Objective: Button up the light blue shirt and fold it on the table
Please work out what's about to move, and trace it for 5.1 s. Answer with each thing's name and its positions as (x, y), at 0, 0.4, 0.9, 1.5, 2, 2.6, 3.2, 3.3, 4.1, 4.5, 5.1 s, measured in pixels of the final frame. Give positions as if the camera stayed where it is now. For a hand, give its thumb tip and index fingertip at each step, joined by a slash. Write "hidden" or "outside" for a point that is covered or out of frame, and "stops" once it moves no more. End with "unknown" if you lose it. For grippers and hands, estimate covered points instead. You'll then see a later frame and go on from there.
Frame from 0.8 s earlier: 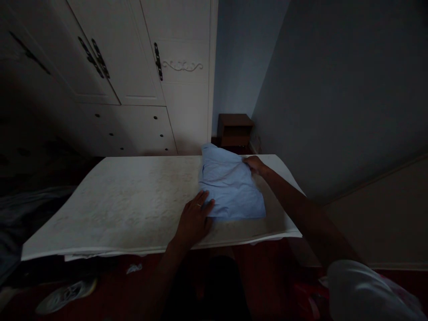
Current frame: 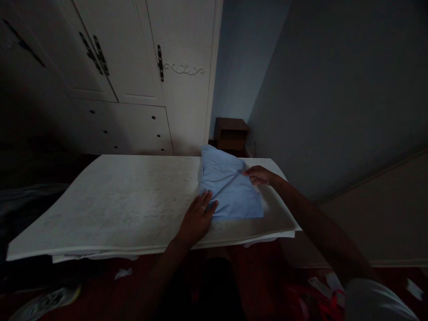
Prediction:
left hand: (207, 213)/(217, 203) (208, 214)/(212, 195) (211, 219)/(217, 207) (226, 220)/(225, 199) (223, 224)/(227, 207) (220, 223)/(223, 217) (228, 202)/(226, 191) (233, 194)/(229, 183) (239, 193)/(227, 171) (243, 206)/(241, 185) (245, 208)/(243, 188)
right hand: (240, 175)/(245, 175) (258, 209)/(257, 199) (259, 192)/(254, 184) (201, 151)/(205, 147) (203, 148)/(206, 149) (226, 156)/(230, 152) (240, 159)/(243, 157) (241, 166)/(244, 165) (248, 163)/(245, 162) (231, 160)/(232, 159) (233, 156)/(233, 154)

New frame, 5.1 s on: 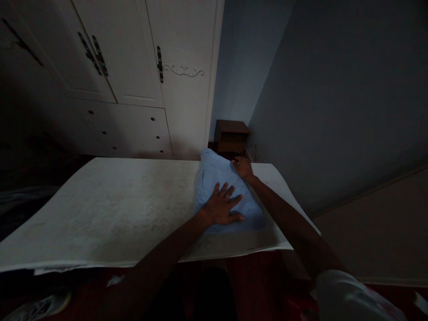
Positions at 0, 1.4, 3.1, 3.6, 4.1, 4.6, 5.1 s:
folded light blue shirt: (227, 193) (226, 195) (228, 197) (246, 201) (270, 203) (261, 203) (264, 202)
left hand: (243, 219)/(242, 196) (216, 220)/(213, 201) (205, 203)/(201, 206) (230, 211)/(222, 207) (253, 215)/(243, 205) (268, 226)/(259, 202) (274, 241)/(269, 215)
right hand: (232, 161)/(233, 159) (237, 201)/(238, 185) unknown

